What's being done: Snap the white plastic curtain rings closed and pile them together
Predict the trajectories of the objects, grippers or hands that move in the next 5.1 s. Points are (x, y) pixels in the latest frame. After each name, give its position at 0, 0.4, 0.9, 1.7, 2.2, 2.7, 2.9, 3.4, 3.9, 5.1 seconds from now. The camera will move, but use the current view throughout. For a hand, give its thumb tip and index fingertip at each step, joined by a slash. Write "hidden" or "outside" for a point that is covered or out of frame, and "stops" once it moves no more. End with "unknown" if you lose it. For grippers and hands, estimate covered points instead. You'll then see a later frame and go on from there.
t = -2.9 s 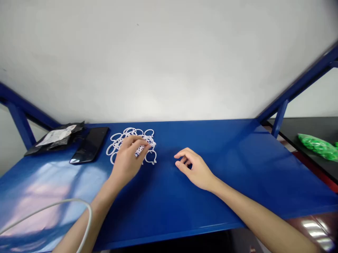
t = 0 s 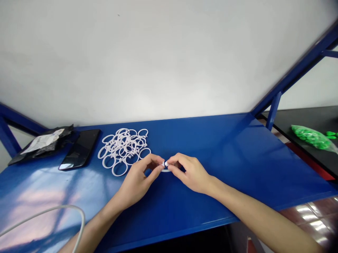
white plastic curtain ring: (165, 167) (166, 169) (166, 166) (207, 139) stops
white plastic curtain ring: hidden hidden hidden (164, 164) (167, 168) (166, 171) (166, 173) (195, 142) (208, 143) (208, 143)
left hand: (162, 165)/(163, 165) (164, 168)/(166, 169) (161, 166)/(166, 161) (162, 165)/(163, 166) (163, 167)/(163, 168) (161, 170)/(164, 174) (161, 173)/(164, 178) (139, 149)/(135, 147) (146, 155)/(141, 156) (163, 169)/(165, 169)
right hand: (169, 166)/(167, 165) (168, 167)/(168, 170) (167, 167)/(168, 168) (175, 158)/(173, 150) (168, 168)/(167, 168) (167, 172)/(167, 174) (168, 173)/(169, 176) (192, 141)/(194, 143) (185, 147)/(186, 141) (168, 170)/(167, 170)

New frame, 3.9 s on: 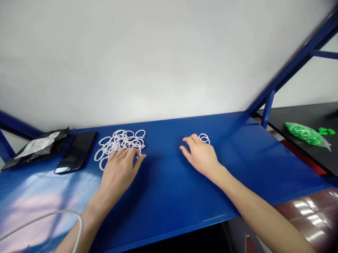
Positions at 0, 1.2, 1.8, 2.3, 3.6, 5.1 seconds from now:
white plastic curtain ring: hidden (162, 168) (164, 169) (201, 143) (205, 148) (205, 148)
white plastic curtain ring: hidden hidden hidden hidden (162, 164) (197, 139)
left hand: (144, 155)/(138, 157) (161, 169)/(162, 169) (160, 172)/(164, 171) (139, 152)/(135, 152) (158, 163)/(158, 163) (141, 150)/(140, 151)
right hand: (182, 146)/(183, 140) (165, 169)/(164, 170) (165, 171)/(164, 172) (199, 142)/(202, 144) (167, 164)/(167, 165) (197, 141)/(199, 139)

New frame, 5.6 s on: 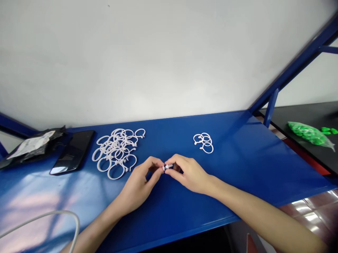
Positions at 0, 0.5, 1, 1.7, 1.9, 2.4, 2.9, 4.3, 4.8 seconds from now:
white plastic curtain ring: (167, 167) (165, 168) (166, 170) (199, 146) stops
white plastic curtain ring: (139, 133) (139, 133) (139, 133) (143, 132) (160, 146) (166, 165) (166, 168) (194, 135) (194, 135)
left hand: (162, 168)/(164, 169) (162, 170)/(164, 171) (164, 172)/(168, 172) (146, 139)/(147, 139) (159, 154)/(161, 152) (166, 164)/(167, 165) (163, 167)/(168, 170) (127, 141)/(130, 141) (162, 164)/(164, 164)
right hand: (164, 171)/(164, 168) (167, 169)/(164, 171) (167, 171)/(166, 174) (198, 147)/(198, 146) (186, 151)/(182, 144) (168, 165)/(167, 167) (168, 170)/(169, 173) (169, 170)/(168, 164) (170, 163)/(166, 163)

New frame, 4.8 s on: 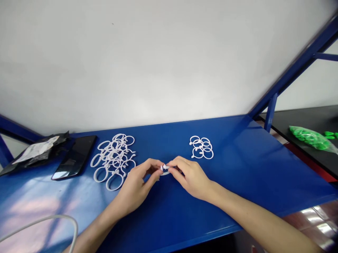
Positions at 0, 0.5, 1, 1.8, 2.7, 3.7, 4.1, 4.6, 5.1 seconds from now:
white plastic curtain ring: (165, 169) (165, 171) (168, 164) (185, 145) stops
white plastic curtain ring: hidden hidden hidden (158, 162) (164, 170) (193, 142) (187, 142) stops
white plastic curtain ring: hidden hidden hidden hidden hidden (131, 167) (144, 164) (146, 161) (164, 173)
left hand: (161, 170)/(164, 169) (165, 173)/(167, 173) (156, 165)/(162, 160) (155, 166)/(164, 163) (162, 169)/(164, 169) (128, 166)/(141, 160) (141, 164)/(151, 160) (148, 167)/(152, 166) (161, 172)/(161, 174)
right hand: (169, 168)/(166, 168) (168, 172)/(166, 174) (169, 167)/(170, 168) (168, 173)/(165, 161) (168, 169)/(166, 172) (191, 146)/(191, 146) (181, 157)/(180, 152) (167, 179)/(164, 172) (166, 176)/(165, 175)

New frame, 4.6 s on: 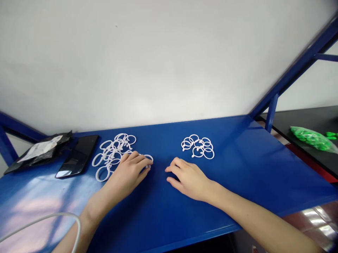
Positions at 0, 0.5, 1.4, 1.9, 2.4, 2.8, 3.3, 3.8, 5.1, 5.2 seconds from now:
white plastic curtain ring: (148, 160) (165, 172) (168, 172) (168, 173) (173, 161) (192, 148) hidden hidden hidden hidden
white plastic curtain ring: hidden hidden hidden hidden hidden hidden (169, 173) (167, 170) (172, 162) (182, 149)
white plastic curtain ring: hidden (137, 160) (137, 160) (137, 160) (140, 159) (142, 159) (158, 166) stops
left hand: (149, 167)/(153, 165) (163, 171)/(162, 173) (164, 169)/(165, 168) (166, 174)/(168, 175) (160, 167)/(160, 164) (146, 163)/(145, 165) (166, 174)/(166, 179) (164, 170)/(165, 171) (160, 170)/(165, 165) (161, 171)/(164, 164)
right hand: (168, 178)/(166, 171) (167, 175)/(166, 174) (168, 167)/(167, 166) (169, 174)/(168, 178) (172, 166)/(174, 166) (191, 148)/(189, 147) (167, 178)/(164, 172) (167, 171)/(170, 172) (171, 166)/(173, 167) (180, 153)/(181, 155)

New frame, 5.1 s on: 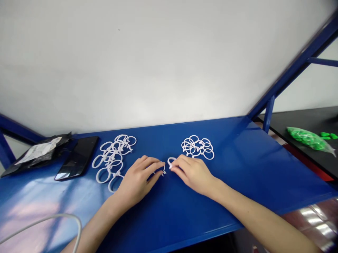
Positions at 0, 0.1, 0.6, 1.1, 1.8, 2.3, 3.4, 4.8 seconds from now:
white plastic curtain ring: (172, 163) (182, 149) (188, 146) hidden hidden hidden hidden hidden
white plastic curtain ring: (159, 167) (159, 168) (158, 165) (168, 172) (169, 175) (170, 177) hidden hidden
white plastic curtain ring: hidden hidden hidden hidden hidden hidden (150, 155) (168, 174)
left hand: (161, 170)/(166, 166) (161, 172)/(164, 164) (160, 169)/(157, 170) (163, 172)/(165, 174) (166, 177)/(167, 178) (166, 179)/(170, 182) (150, 161)/(151, 162) (165, 177)/(168, 176)
right hand: (172, 167)/(174, 167) (180, 154)/(181, 155) (186, 151)/(187, 148) (170, 174)/(168, 172) (171, 175)/(167, 177) (173, 176)/(169, 182) (176, 163)/(173, 155) (168, 176)/(168, 176)

